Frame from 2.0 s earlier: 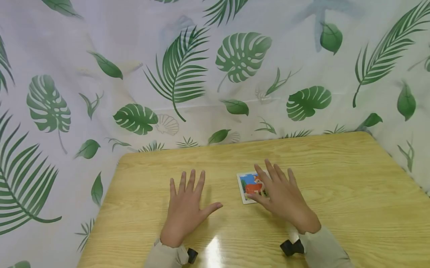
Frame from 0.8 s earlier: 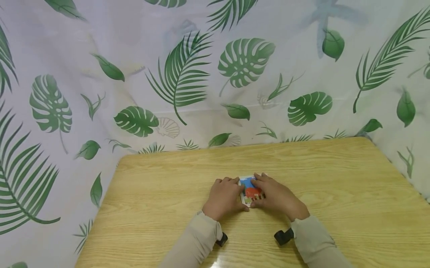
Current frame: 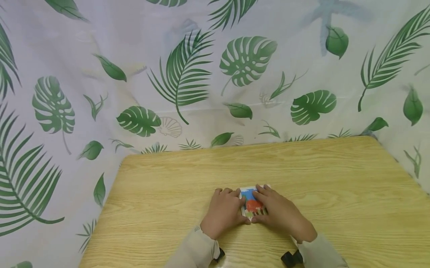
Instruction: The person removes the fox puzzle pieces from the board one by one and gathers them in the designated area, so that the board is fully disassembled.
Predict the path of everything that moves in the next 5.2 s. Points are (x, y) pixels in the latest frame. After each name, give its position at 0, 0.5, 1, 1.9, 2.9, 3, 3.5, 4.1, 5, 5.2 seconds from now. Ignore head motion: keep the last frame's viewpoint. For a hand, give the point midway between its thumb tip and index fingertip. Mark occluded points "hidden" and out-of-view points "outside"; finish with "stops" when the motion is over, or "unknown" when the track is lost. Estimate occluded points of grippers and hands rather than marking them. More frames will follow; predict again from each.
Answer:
white-framed fox puzzle board: (256, 203) (254, 217) (252, 223) stops
blue and green corner puzzle piece: (246, 194) (243, 207) (241, 214) (239, 214) (239, 214) (239, 214) (241, 212) (245, 206) (275, 193) (277, 193)
blue puzzle piece with fox ear: (253, 194) (250, 206) hidden hidden hidden hidden hidden hidden (249, 215) (249, 215)
dark green and orange puzzle piece: (248, 205) (246, 219) (243, 225) stops
orange and blue fox body puzzle piece: (256, 204) (254, 218) (251, 224) hidden hidden hidden hidden (250, 225) stops
left hand: (252, 204) (248, 218) (244, 220) (242, 216) stops
right hand: (255, 199) (253, 214) (250, 218) (240, 205) (240, 208) (241, 208) (241, 206) (244, 197) (275, 184) (276, 185)

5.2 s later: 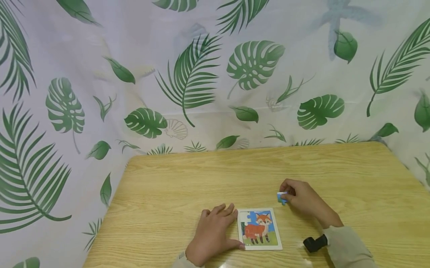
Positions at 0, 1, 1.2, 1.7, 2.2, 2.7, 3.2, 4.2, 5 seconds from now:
white-framed fox puzzle board: (259, 229) (259, 229) (259, 229) (248, 231) (248, 231) (248, 231) (248, 231) (248, 231) (243, 230)
blue puzzle piece with fox ear: (257, 217) (257, 217) (257, 217) (246, 219) (244, 219) (243, 218) (243, 219) (243, 218) (243, 212)
fox face corner puzzle piece: (266, 217) (266, 217) (266, 217) (255, 219) hidden hidden hidden hidden hidden
dark green and orange puzzle piece: (247, 229) (247, 229) (247, 229) (237, 231) (237, 231) (237, 231) (237, 231) (237, 231) (232, 231)
orange and blue fox body puzzle piece: (257, 228) (257, 228) (257, 228) (247, 230) (247, 231) (247, 231) (247, 231) (247, 231) (243, 229)
left hand: (246, 220) (243, 222) (246, 226) (241, 228) (242, 228) (242, 227) (242, 227) (242, 227) (237, 228)
right hand: (281, 189) (281, 187) (276, 183) (255, 195) (245, 211) (243, 213) (242, 213) (242, 213) (243, 205)

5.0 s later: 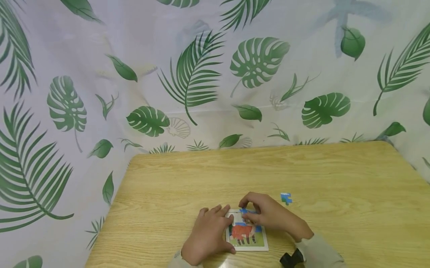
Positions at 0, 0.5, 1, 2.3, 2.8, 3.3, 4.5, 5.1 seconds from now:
white-framed fox puzzle board: (246, 230) (242, 227) (241, 227) (237, 230) stops
blue puzzle piece with fox ear: (246, 212) (258, 198) (300, 189) (299, 196) (298, 198) (301, 197) stops
orange and blue fox body puzzle piece: (245, 229) (241, 227) (241, 227) (237, 229) stops
right hand: (245, 205) (259, 194) (293, 185) (296, 192) (294, 188) (257, 201) (243, 215) (241, 217)

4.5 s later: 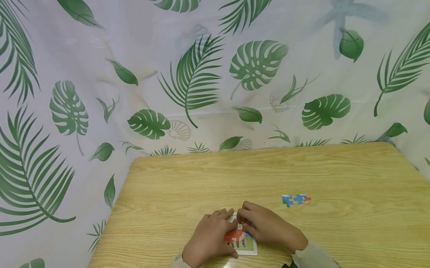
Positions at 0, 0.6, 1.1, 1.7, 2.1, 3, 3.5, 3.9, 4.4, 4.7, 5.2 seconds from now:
white-framed fox puzzle board: (237, 234) (237, 233) (237, 233) (237, 233) (237, 233) (237, 233) (237, 233) (237, 233) (241, 229) (240, 229) (251, 228)
fox face corner puzzle piece: (244, 222) (244, 222) (244, 222) (250, 208) (268, 199) (319, 194) stops
dark green and orange puzzle piece: (230, 235) (229, 235) (229, 235) (229, 235) (229, 235) (229, 235) (229, 235) (229, 235) (233, 232) (229, 231) (240, 229)
orange and blue fox body puzzle piece: (237, 233) (237, 233) (237, 233) (237, 233) (237, 233) (237, 233) (237, 233) (237, 233) (241, 229) (239, 228) (250, 227)
left hand: (244, 230) (244, 232) (244, 230) (244, 231) (243, 230) (244, 231) (244, 231) (244, 231) (246, 227) (237, 222) (244, 221)
right hand: (244, 217) (241, 219) (244, 218) (248, 203) (265, 194) (311, 192) (314, 193) (314, 192) (314, 191) (306, 185) (259, 204)

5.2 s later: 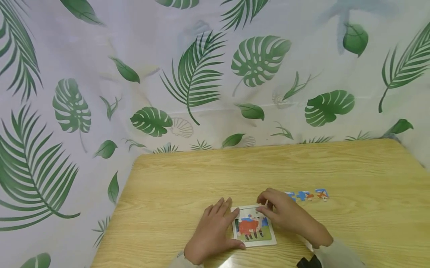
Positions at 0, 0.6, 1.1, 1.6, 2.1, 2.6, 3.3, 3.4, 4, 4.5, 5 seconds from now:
right hand: (261, 201) (240, 218) (241, 219) (240, 220) (240, 219) (242, 216) (245, 215) (246, 215) (245, 213) (245, 218) (245, 213)

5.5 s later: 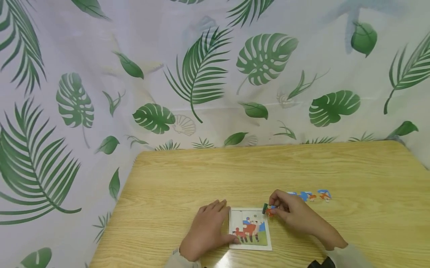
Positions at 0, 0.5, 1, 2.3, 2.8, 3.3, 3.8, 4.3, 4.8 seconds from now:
dark green and orange puzzle piece: (269, 210) (296, 212) (300, 216) stops
right hand: (271, 203) (296, 204) (299, 211) (260, 208) (246, 218) stops

